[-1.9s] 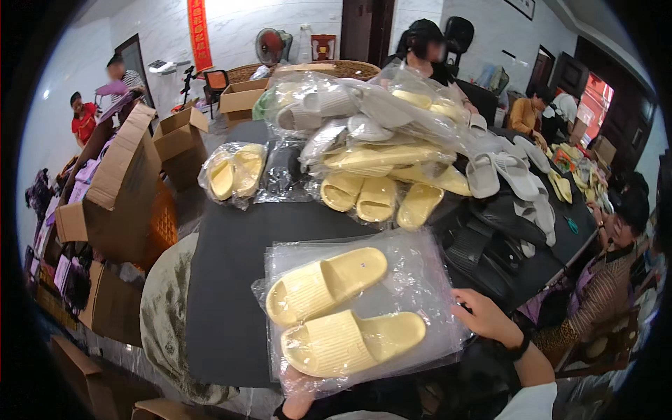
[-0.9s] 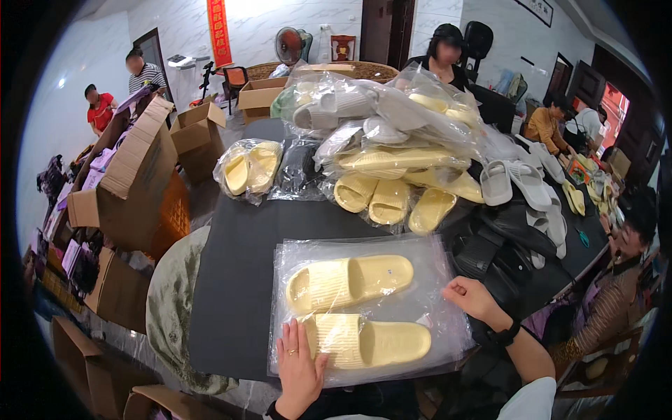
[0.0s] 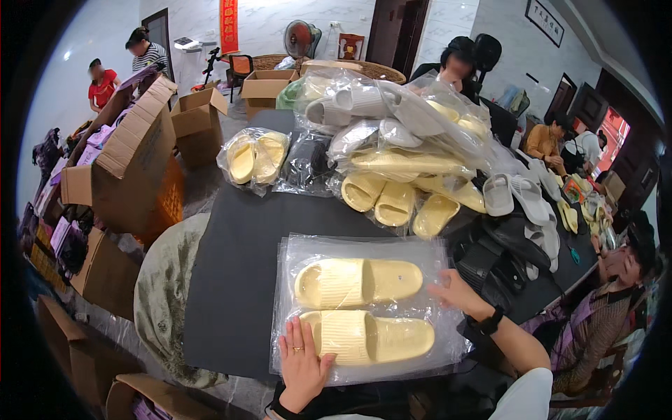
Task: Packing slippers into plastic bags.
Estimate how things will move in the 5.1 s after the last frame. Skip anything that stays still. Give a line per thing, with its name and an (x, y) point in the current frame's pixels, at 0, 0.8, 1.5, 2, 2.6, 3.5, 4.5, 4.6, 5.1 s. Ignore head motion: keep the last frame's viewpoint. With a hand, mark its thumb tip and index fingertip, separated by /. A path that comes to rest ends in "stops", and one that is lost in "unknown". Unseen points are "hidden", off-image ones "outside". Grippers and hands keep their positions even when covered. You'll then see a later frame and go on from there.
pair of yellow slippers: (362, 312) (362, 312) (417, 292) (393, 309) (409, 296) (537, 203) stops
pair of yellow slippers: (256, 159) (256, 159) (256, 159) (256, 159) (256, 159) (256, 159) (260, 159) (261, 155) (287, 208)
clear plastic bag: (368, 310) (362, 306) (370, 302) (329, 297) (361, 298) stops
clear plastic bag: (254, 161) (254, 161) (254, 161) (254, 161) (254, 161) (254, 161) (258, 160) (259, 156) (283, 165)
right hand: (435, 288)/(441, 288) (427, 327)/(422, 308) (431, 293)/(422, 286) (409, 322)/(397, 309) (415, 288)/(412, 282) (345, 291)/(329, 291) (342, 290)/(329, 294) (338, 290)/(323, 293) (342, 268)/(319, 280)

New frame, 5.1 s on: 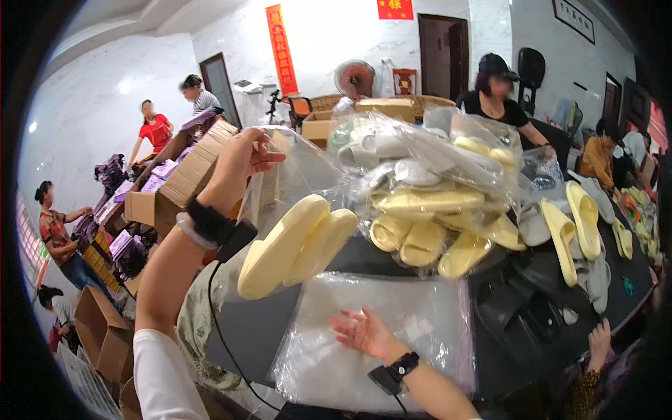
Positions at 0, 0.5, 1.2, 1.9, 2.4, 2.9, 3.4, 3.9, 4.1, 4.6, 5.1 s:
pair of yellow slippers: (297, 246) (328, 315) (338, 316) (338, 316) (338, 316) (338, 316) (337, 311) (342, 313) (342, 314) (351, 315) (350, 325)
clear plastic bag: (294, 210) (350, 319) (365, 321) (365, 321) (365, 321) (365, 314) (360, 300) (366, 304) (371, 306) (382, 303) (381, 316)
left hand: (261, 130)/(263, 141) (325, 382)/(323, 342) outside (239, 403)/(241, 396) (277, 372)/(269, 348) (296, 356)/(283, 339) (302, 353)/(290, 347) (299, 352)/(290, 349) (292, 344)/(286, 342) (298, 358)/(295, 351) (338, 373)/(313, 346)
right hand: (363, 304)/(341, 312) (356, 321)/(345, 314) outside outside (478, 354)/(474, 340) (419, 294)/(412, 262) (447, 235)/(447, 232) (446, 286)/(444, 276) (441, 323)/(442, 321) (463, 314)/(464, 304) (436, 343)/(427, 338)

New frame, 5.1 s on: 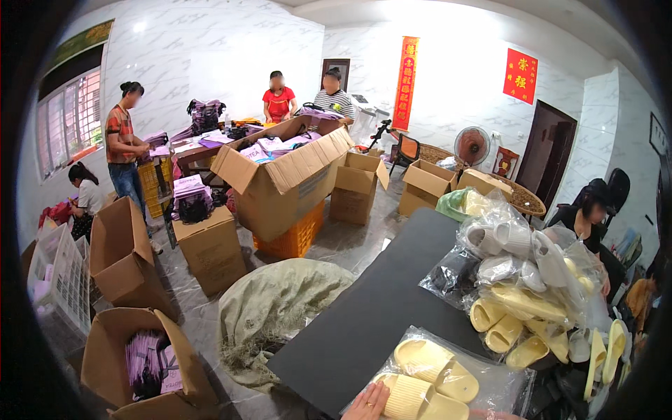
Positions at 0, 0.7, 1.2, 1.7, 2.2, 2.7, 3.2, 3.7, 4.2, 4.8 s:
pair of yellow slippers: (428, 383) (426, 377) (515, 399) (568, 375) (490, 393) (442, 360) outside (619, 350) hidden hidden
pair of light grey slippers: (552, 265) (552, 265) (552, 265) (552, 265) (552, 265) (552, 265) (552, 265) (552, 265) (553, 275) (527, 309)
clear plastic bag: (452, 382) (441, 375) (450, 384) (436, 400) stops
clear plastic bag: (554, 267) (554, 267) (554, 267) (554, 267) (554, 267) (554, 267) (554, 267) (554, 267) (559, 278) (531, 306)
left hand: outside/(384, 390) outside/(385, 389) outside/(387, 392) outside/(397, 397) outside/(399, 405) outside/(398, 403) outside/(393, 400) stops
right hand: (493, 415)/(480, 410) (444, 400)/(449, 376) (455, 399)/(459, 380) (469, 409)/(472, 396) (482, 380)/(482, 372) (443, 356)/(445, 354) outside (618, 351)/(625, 341) (564, 295)/(574, 277) (595, 306)/(601, 279)

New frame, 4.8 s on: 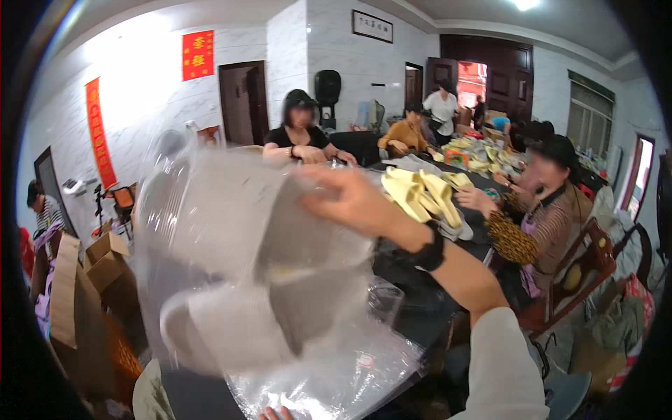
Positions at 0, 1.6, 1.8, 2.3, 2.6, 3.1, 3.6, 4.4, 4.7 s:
pair of light grey slippers: (257, 262) (274, 356) (274, 356) (274, 356) (264, 349) (267, 357) (299, 375) (318, 365) (416, 294)
clear plastic bag: (257, 257) (287, 357) (287, 357) (287, 357) (270, 349) (276, 346) (303, 372) (308, 369) (310, 366)
left hand: outside/(283, 410) outside (264, 419)/(257, 415) outside (219, 401)/(208, 400) (213, 393)/(220, 395) outside outside/(256, 419) outside/(260, 414)
right hand: (306, 205)/(293, 178) (405, 371)/(412, 348) (388, 377)/(396, 349) (379, 344)/(374, 320) (347, 337)/(338, 331) (343, 280)/(342, 249) (391, 341)/(379, 340) (319, 365)/(309, 360) (413, 297)/(408, 297)

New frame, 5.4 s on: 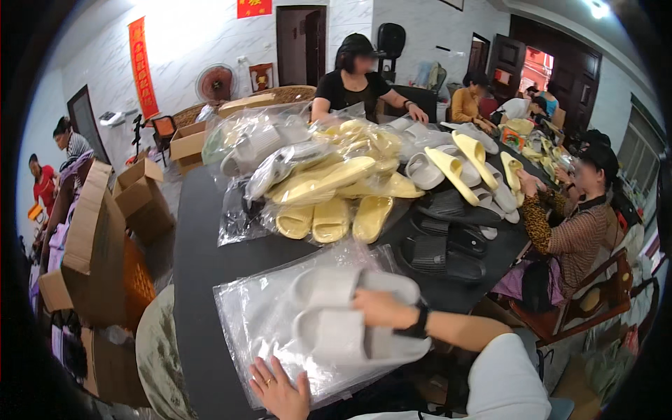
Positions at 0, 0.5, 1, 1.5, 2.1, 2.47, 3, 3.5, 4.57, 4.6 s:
pair of light grey slippers: (359, 317) (453, 153) (433, 160) stops
clear plastic bag: (310, 325) (310, 325) (318, 321) (315, 325) (319, 322) (316, 322) (328, 322) (339, 311) (350, 322) (349, 323)
stack of clear plastic bags: (315, 332) (315, 332) (322, 330) (317, 331) (320, 331) (317, 333) (313, 332) (315, 315) (334, 332) (332, 332)
left hand: (303, 376)/(272, 359) (299, 375)/(271, 360) (266, 374)/(255, 375) (247, 374)/(237, 373) (252, 372)/(226, 363) (250, 370)/(227, 363) (253, 366)/(232, 357) (249, 362)/(227, 355) (257, 361)/(245, 359) (258, 360)/(248, 360)
right hand: (358, 316)/(351, 312) (466, 150)/(465, 133) (395, 305)/(406, 276) (373, 292)/(385, 265) (360, 282)/(365, 274) (364, 290)/(376, 272) (357, 287)/(361, 275) (346, 290)/(348, 278) (401, 309)/(417, 292) (400, 309)/(415, 293)

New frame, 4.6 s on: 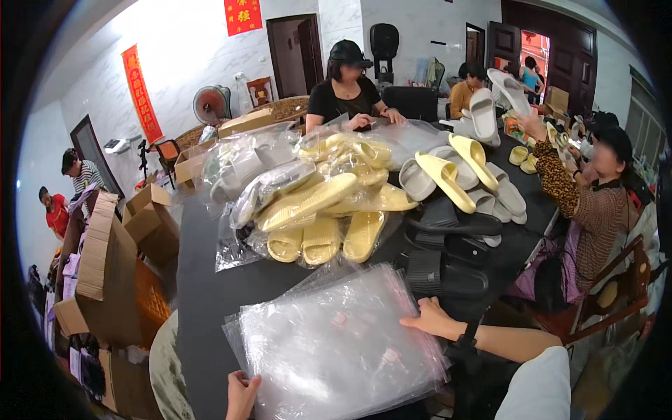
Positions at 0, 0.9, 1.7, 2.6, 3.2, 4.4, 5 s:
stack of clear plastic bags: (336, 346) (333, 343) (292, 317) (276, 309) (324, 338) (323, 331) (323, 331)
left hand: (257, 377)/(249, 376) (269, 370)/(270, 367) (201, 352)/(185, 320) (196, 342)/(206, 343) (262, 352)/(258, 344) (295, 401)/(277, 384) (292, 396)/(276, 381)
right hand: (401, 324)/(419, 305) (390, 309)/(408, 295) (395, 291)/(399, 244) (360, 225)/(363, 210) (351, 353)/(337, 331) (360, 308)/(351, 306) (351, 299)/(350, 310)

